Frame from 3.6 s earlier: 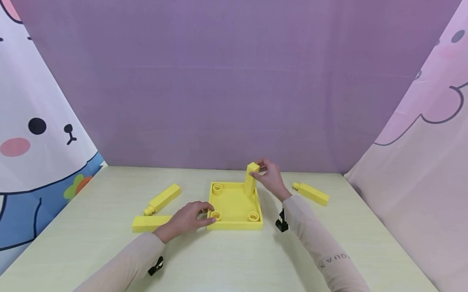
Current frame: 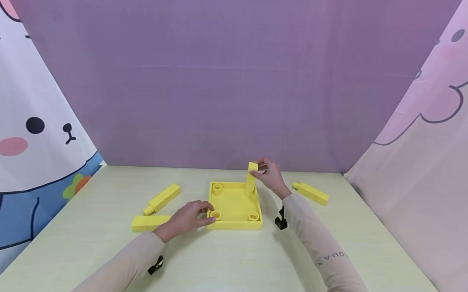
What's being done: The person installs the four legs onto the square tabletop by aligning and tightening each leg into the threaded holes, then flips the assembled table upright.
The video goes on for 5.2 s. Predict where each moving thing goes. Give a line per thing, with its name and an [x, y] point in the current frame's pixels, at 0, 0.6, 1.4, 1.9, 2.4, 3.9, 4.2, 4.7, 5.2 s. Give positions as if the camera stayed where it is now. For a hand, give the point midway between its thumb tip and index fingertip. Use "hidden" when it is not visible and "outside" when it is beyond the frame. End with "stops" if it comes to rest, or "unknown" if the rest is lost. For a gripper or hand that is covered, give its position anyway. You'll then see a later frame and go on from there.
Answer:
right hand: [251, 168] [251, 168] [257, 167] [265, 173] [274, 179] [310, 186] [316, 189] [321, 195] [322, 199]

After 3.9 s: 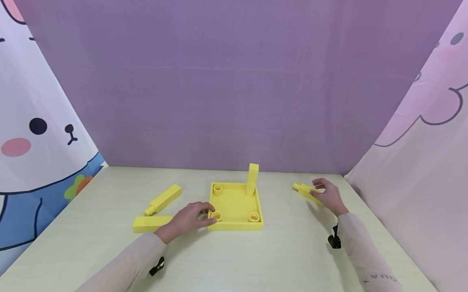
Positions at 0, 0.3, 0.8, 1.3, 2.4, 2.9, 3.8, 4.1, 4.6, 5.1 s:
yellow square table leg: [311, 194] [311, 194] [311, 194] [312, 194] [312, 194] [312, 192] [309, 186] [308, 184] [307, 182] [306, 180]
right hand: [311, 187] [316, 190] [322, 196] [322, 200] [322, 199] [323, 196] [319, 184] [317, 181] [313, 179] [311, 175]

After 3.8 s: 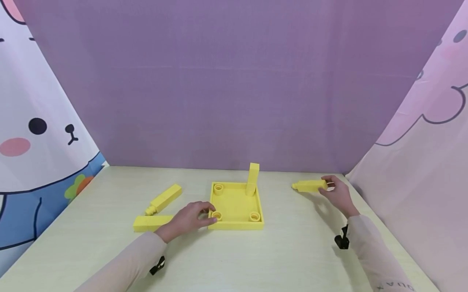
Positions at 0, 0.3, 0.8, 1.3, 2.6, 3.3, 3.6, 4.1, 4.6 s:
yellow square table leg: [310, 186] [309, 184] [307, 182] [307, 180] [291, 189] [280, 192] [275, 193] [266, 198] [261, 201]
right hand: [320, 184] [318, 181] [314, 178] [311, 175] [294, 179] [281, 181] [275, 183] [265, 187] [260, 191]

